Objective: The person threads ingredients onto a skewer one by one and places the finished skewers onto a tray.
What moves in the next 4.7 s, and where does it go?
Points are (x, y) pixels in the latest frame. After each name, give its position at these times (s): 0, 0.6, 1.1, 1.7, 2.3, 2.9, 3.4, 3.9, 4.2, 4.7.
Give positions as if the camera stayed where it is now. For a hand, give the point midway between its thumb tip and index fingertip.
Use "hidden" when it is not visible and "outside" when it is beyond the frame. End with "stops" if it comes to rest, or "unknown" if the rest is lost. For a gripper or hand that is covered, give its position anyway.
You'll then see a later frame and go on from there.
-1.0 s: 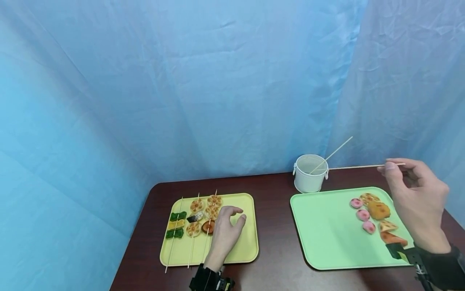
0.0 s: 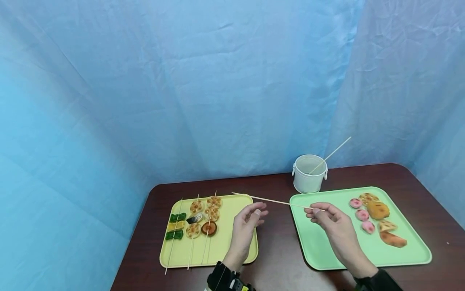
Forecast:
bamboo skewer: (278, 202) (262, 206) (256, 204) (254, 207) (252, 210) (252, 211) (253, 210) (262, 214) (268, 218) (276, 225)
pink meatball: (368, 227) (368, 227) (368, 227) (368, 227) (368, 227) (367, 226) (353, 219) (338, 213) (329, 209) (320, 200)
left hand: (263, 206) (273, 206) (265, 207) (260, 213) (256, 216) (257, 218) (257, 217) (263, 224) (268, 228) (274, 231)
right hand: (313, 207) (298, 213) (306, 212) (345, 200) (362, 215) (363, 223) (358, 217) (339, 212) (327, 206) (322, 196)

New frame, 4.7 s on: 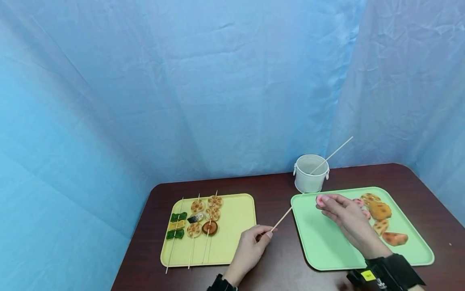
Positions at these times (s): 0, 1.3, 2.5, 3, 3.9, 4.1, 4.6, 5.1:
bamboo skewer: (277, 225) (286, 228) (291, 221) (290, 222) (280, 218) stops
pink meatball: (321, 200) (318, 198) (293, 218) (290, 223) (278, 222) (277, 222) stops
left hand: (274, 231) (280, 237) (287, 230) (287, 231) (277, 230) (275, 230) stops
right hand: (323, 197) (320, 195) (294, 215) (295, 217) (355, 204) (358, 208) (363, 212) (361, 210)

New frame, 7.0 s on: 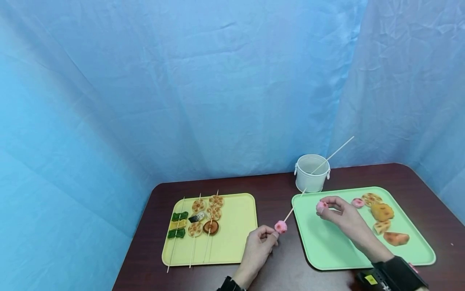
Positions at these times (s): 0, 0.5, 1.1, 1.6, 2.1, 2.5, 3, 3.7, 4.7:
bamboo skewer: (284, 221) (290, 227) (291, 231) (291, 231) (292, 230) (293, 230) (294, 226) (296, 228) (298, 228)
pink meatball: (280, 227) (286, 232) (287, 235) (287, 236) (288, 235) (289, 235) (290, 232) (292, 234) (294, 232)
pink meatball: (322, 208) (323, 202) (323, 199) (320, 200) stops
left hand: (279, 235) (284, 240) (284, 244) (284, 244) (285, 244) (286, 244) (287, 240) (290, 242) (293, 242)
right hand: (320, 204) (323, 198) (324, 195) (320, 196) (317, 199) stops

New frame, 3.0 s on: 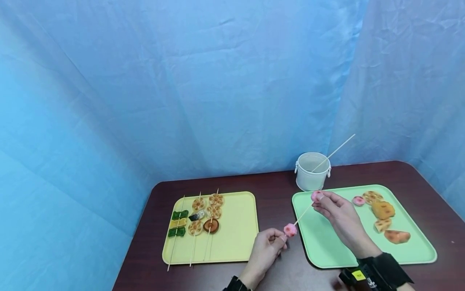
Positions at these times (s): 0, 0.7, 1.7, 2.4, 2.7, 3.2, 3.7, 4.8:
pink meatball: (318, 196) (317, 200) (319, 199) (311, 207) (312, 208) (302, 215) (303, 214) (292, 214)
right hand: (317, 195) (317, 199) (318, 198) (311, 204) (309, 207) (303, 211) (304, 211) (351, 193)

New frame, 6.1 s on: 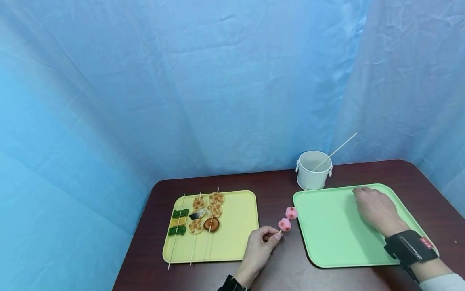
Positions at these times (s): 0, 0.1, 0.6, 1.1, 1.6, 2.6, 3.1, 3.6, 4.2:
bamboo skewer: (287, 220) (287, 220) (287, 219) (288, 220) (289, 222) (297, 229) (297, 229) (296, 228) (296, 224)
pink meatball: (284, 225) (284, 225) (284, 224) (285, 224) (286, 227) (293, 233) (293, 233) (293, 232) (293, 229)
pink meatball: (291, 213) (291, 213) (291, 212) (292, 213) (293, 215) (302, 222) (302, 222) (301, 221) (300, 218)
pink meatball: hidden hidden (353, 198) (345, 200) (332, 197) (326, 192) (325, 192) (322, 194) (312, 200)
left hand: (282, 235) (282, 235) (281, 235) (282, 235) (283, 237) (289, 243) stops
right hand: (356, 197) (357, 197) (351, 198) (340, 197) (331, 193) (326, 189) (326, 188) (324, 190) (314, 196)

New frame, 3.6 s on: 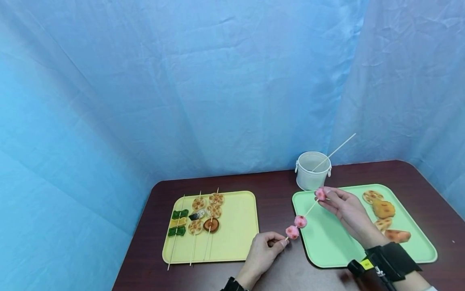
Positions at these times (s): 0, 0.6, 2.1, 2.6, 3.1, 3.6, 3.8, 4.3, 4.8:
bamboo skewer: (296, 228) (295, 224) (261, 222) (235, 221) (228, 225) stops
pink meatball: (292, 232) (292, 229) (261, 220) (235, 219) (228, 221) (228, 224) stops
pink meatball: (301, 221) (299, 218) (264, 208) (237, 207) (230, 211) (229, 214) stops
pink meatball: (321, 194) (311, 200) (268, 196) (238, 196) (231, 201) (230, 203) stops
left hand: (288, 242) (289, 240) (260, 232) (237, 230) (230, 232) (230, 234) (229, 234) (243, 222) (262, 218)
right hand: (323, 190) (313, 196) (312, 197) (311, 199) (311, 199) (310, 201) (311, 202) (317, 201) (335, 177)

